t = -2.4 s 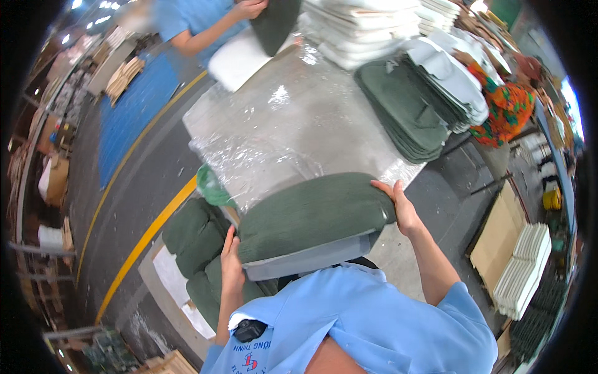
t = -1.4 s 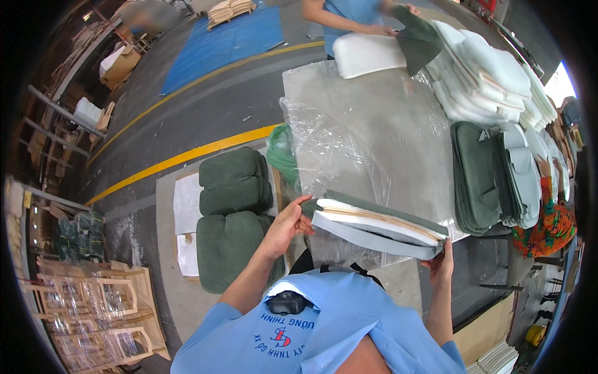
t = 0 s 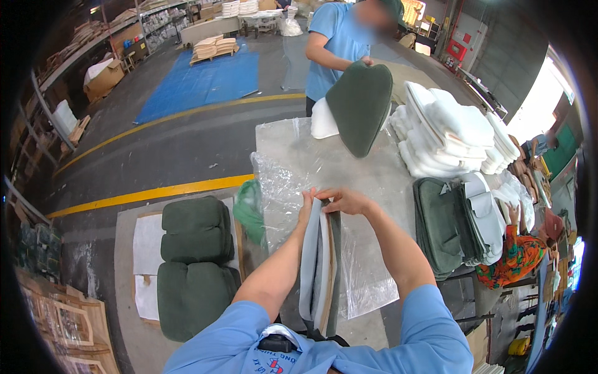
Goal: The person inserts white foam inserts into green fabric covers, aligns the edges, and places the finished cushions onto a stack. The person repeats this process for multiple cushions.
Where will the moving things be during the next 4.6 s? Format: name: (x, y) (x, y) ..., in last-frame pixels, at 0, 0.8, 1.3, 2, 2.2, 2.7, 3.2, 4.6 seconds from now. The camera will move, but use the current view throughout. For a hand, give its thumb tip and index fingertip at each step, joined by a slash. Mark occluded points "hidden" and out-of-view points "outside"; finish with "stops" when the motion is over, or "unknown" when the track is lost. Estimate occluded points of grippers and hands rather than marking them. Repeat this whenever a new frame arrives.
green fabric-covered foam cushion: (321, 266) (337, 263) (333, 249) (339, 235) (343, 248) (334, 252) (337, 218) (325, 243)
left hand: (299, 187)/(317, 186) (334, 257)/(342, 265) (334, 225)/(341, 234) (323, 194)/(338, 202) (321, 252)/(327, 261) (316, 264)/(323, 274) (336, 175)/(339, 189) (269, 181)/(272, 184)
right hand: (321, 209)/(312, 201) (355, 207)/(351, 210) (347, 204)/(344, 207) (356, 203)/(349, 208) (370, 217)/(362, 220) (361, 217)/(353, 219) (351, 206)/(345, 209) (379, 289)/(368, 276)

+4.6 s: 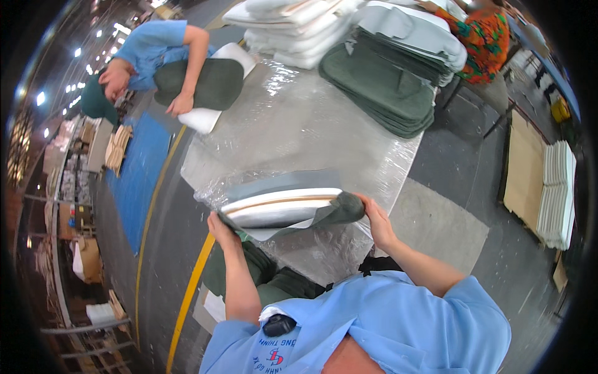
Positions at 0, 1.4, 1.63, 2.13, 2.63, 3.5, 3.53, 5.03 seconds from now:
green fabric-covered foam cushion: (288, 208) (324, 237) (322, 234) (318, 244) (310, 246) (268, 343) (265, 341) (268, 316)
left hand: (210, 209)/(216, 206) (254, 272)/(265, 260) (251, 267)/(275, 265) (239, 271)/(257, 259) (274, 251)/(271, 244) (286, 367)/(271, 343) (287, 369)/(269, 346) (346, 366)/(353, 362)
right hand: (369, 199)/(351, 196) (391, 156)/(375, 170) (383, 156)/(370, 176) (382, 174)/(373, 189) (342, 259)/(319, 234) (285, 328)/(261, 321) (282, 322)/(260, 307) (267, 295)/(270, 285)

